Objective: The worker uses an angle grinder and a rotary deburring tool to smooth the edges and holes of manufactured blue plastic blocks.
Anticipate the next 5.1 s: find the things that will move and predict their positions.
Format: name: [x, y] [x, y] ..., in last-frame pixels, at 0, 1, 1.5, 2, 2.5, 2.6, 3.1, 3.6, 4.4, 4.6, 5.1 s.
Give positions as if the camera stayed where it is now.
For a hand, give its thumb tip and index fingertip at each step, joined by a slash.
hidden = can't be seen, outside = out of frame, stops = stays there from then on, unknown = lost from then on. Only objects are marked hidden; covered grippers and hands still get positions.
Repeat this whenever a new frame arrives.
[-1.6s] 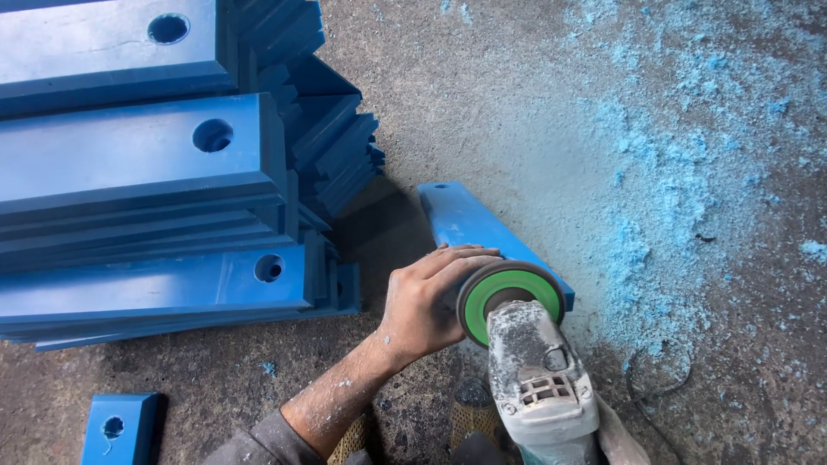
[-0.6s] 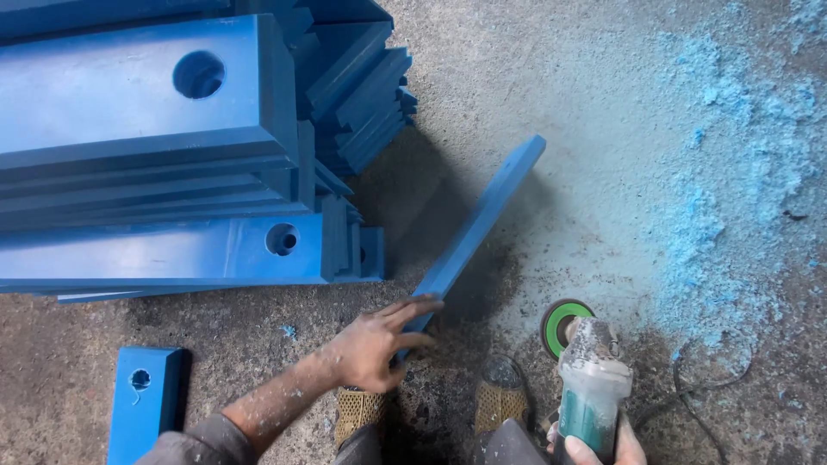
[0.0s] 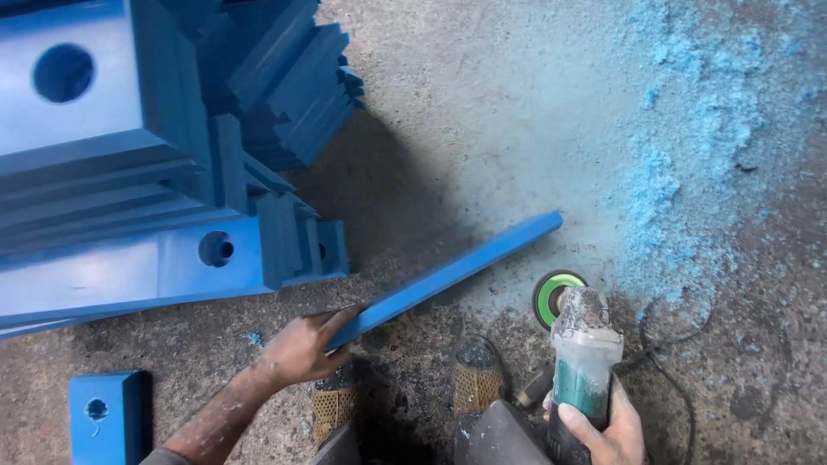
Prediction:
angle grinder with green disc: [581, 362] [477, 343] [541, 328] [547, 322] [456, 365] [513, 342] [355, 386] [405, 375] [350, 389] [384, 370] [376, 391]
blue plastic block with two holes: [442, 279] [444, 286] [445, 283] [433, 292] [443, 294] stops
left hand: [346, 351]/[356, 300] [346, 338]/[349, 305] [346, 337]/[350, 303] [317, 350]/[310, 327] stops
right hand: [566, 409]/[573, 365] [480, 391]/[496, 328] [525, 378]/[545, 332] [528, 370]/[547, 322] [461, 422]/[470, 352] [502, 406]/[520, 347] [379, 443]/[374, 356] [418, 430]/[420, 348] [379, 439]/[369, 352] [401, 435]/[397, 352] [403, 442]/[395, 355]

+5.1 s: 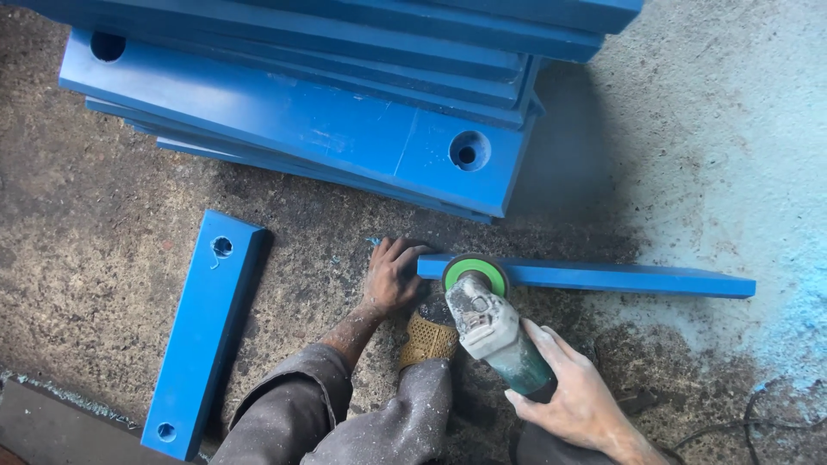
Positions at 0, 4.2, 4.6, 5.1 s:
angle grinder with green disc: [498, 338] hidden [700, 409] [720, 425]
blue plastic block with two holes: [587, 276] outside stops
blue plastic block with two holes: [202, 336] [361, 336] [535, 337] [578, 315]
left hand: [419, 277]/[428, 249] [330, 380]/[357, 294] [413, 347]/[456, 290] [513, 329]/[503, 283]

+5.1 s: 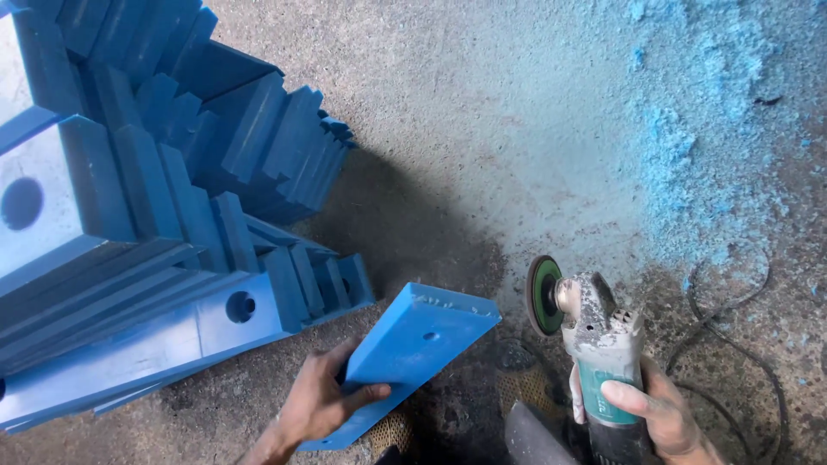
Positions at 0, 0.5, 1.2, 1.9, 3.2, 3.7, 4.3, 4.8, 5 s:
angle grinder with green disc: [605, 362] [634, 366] [635, 377] [635, 372] [650, 354] [645, 315] [592, 304] [571, 324] [604, 311]
blue plastic block with two holes: [394, 366] [406, 382] [405, 387] [406, 391] [416, 378] [431, 332] [431, 329] [420, 336] [424, 333]
left hand: [387, 396]/[380, 356] [404, 411]/[386, 375] [406, 418]/[391, 382] [410, 417]/[397, 382] [419, 403]/[406, 370] [460, 327]/[460, 296] [389, 368]/[386, 342] stops
right hand: [613, 388]/[579, 354] [654, 383]/[614, 360] [652, 398]/[614, 375] [650, 392]/[626, 376] [652, 382]/[640, 365] [628, 344]/[637, 315] [573, 336]/[597, 302] [549, 368]/[568, 326] [580, 339]/[601, 304]

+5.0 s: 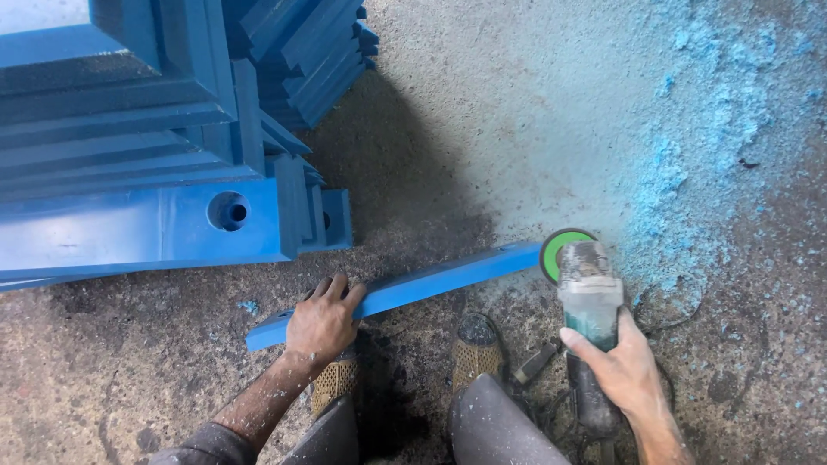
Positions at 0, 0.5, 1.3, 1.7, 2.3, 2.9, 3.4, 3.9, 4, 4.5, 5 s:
angle grinder with green disc: [591, 313] [574, 316] [538, 326] [560, 315] [458, 335] [572, 356] [545, 355] [547, 359] [559, 358] [527, 354] [457, 368]
blue plastic block with two holes: [401, 292] [408, 283] [506, 241] [509, 261] [511, 255] [494, 279] [489, 273] [510, 291] [512, 295] [518, 280] [543, 247]
left hand: [355, 319]/[357, 289] [298, 330]/[292, 306] [381, 304]/[361, 280] [375, 312]/[372, 282] [375, 315]/[374, 284] [363, 310]/[379, 278] [371, 304]/[355, 269] [376, 306]/[363, 279] [371, 308]/[365, 282] [382, 304]/[381, 280] [406, 312]/[408, 280]
right hand: [564, 333]/[585, 305] [550, 344]/[565, 315] [525, 357]/[546, 316] [535, 338]/[557, 309] [447, 380]/[468, 328] [556, 382]/[569, 346] [529, 383]/[542, 349] [534, 398]/[546, 350] [545, 395]/[556, 353] [513, 396]/[528, 344] [459, 414]/[467, 352]

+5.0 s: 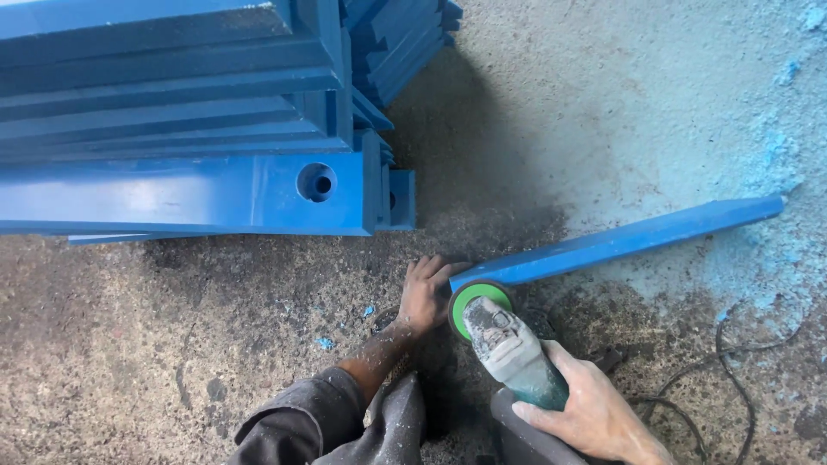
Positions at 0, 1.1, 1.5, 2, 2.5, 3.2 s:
angle grinder with green disc: [514, 359] [589, 346] [535, 352] [620, 332] [717, 324] [736, 298]
blue plastic block with two holes: [620, 242] [617, 244] [621, 245] [604, 251] [588, 252] [583, 250]
right hand: [514, 405]/[525, 343] [568, 386]/[589, 338] [534, 394]/[549, 340] [608, 359]/[622, 325] [689, 338]/[699, 315] [724, 320]/[728, 304]

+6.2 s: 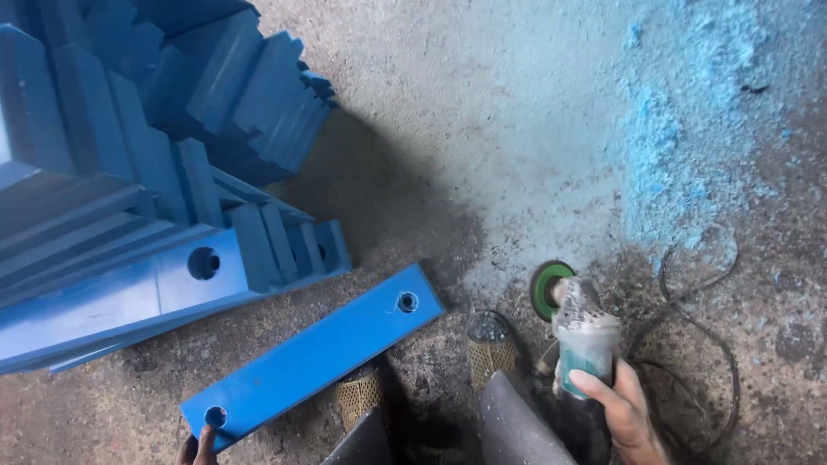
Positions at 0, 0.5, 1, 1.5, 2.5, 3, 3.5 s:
angle grinder with green disc: [585, 346] [536, 356] [530, 374] [497, 369] [509, 266] hidden hidden
blue plastic block with two holes: [314, 358] [323, 357] [308, 374] [312, 381] [317, 339] stops
left hand: [221, 440]/[201, 438] [401, 349]/[377, 279] [373, 388]/[320, 310] [372, 393]/[328, 315] [510, 391]/[493, 355] [306, 216]/[286, 220] [290, 324]/[279, 312]
right hand: [581, 378]/[570, 355] [541, 377]/[527, 353] [567, 404]/[517, 370] [527, 402]/[489, 367] [536, 298]/[502, 297] unknown

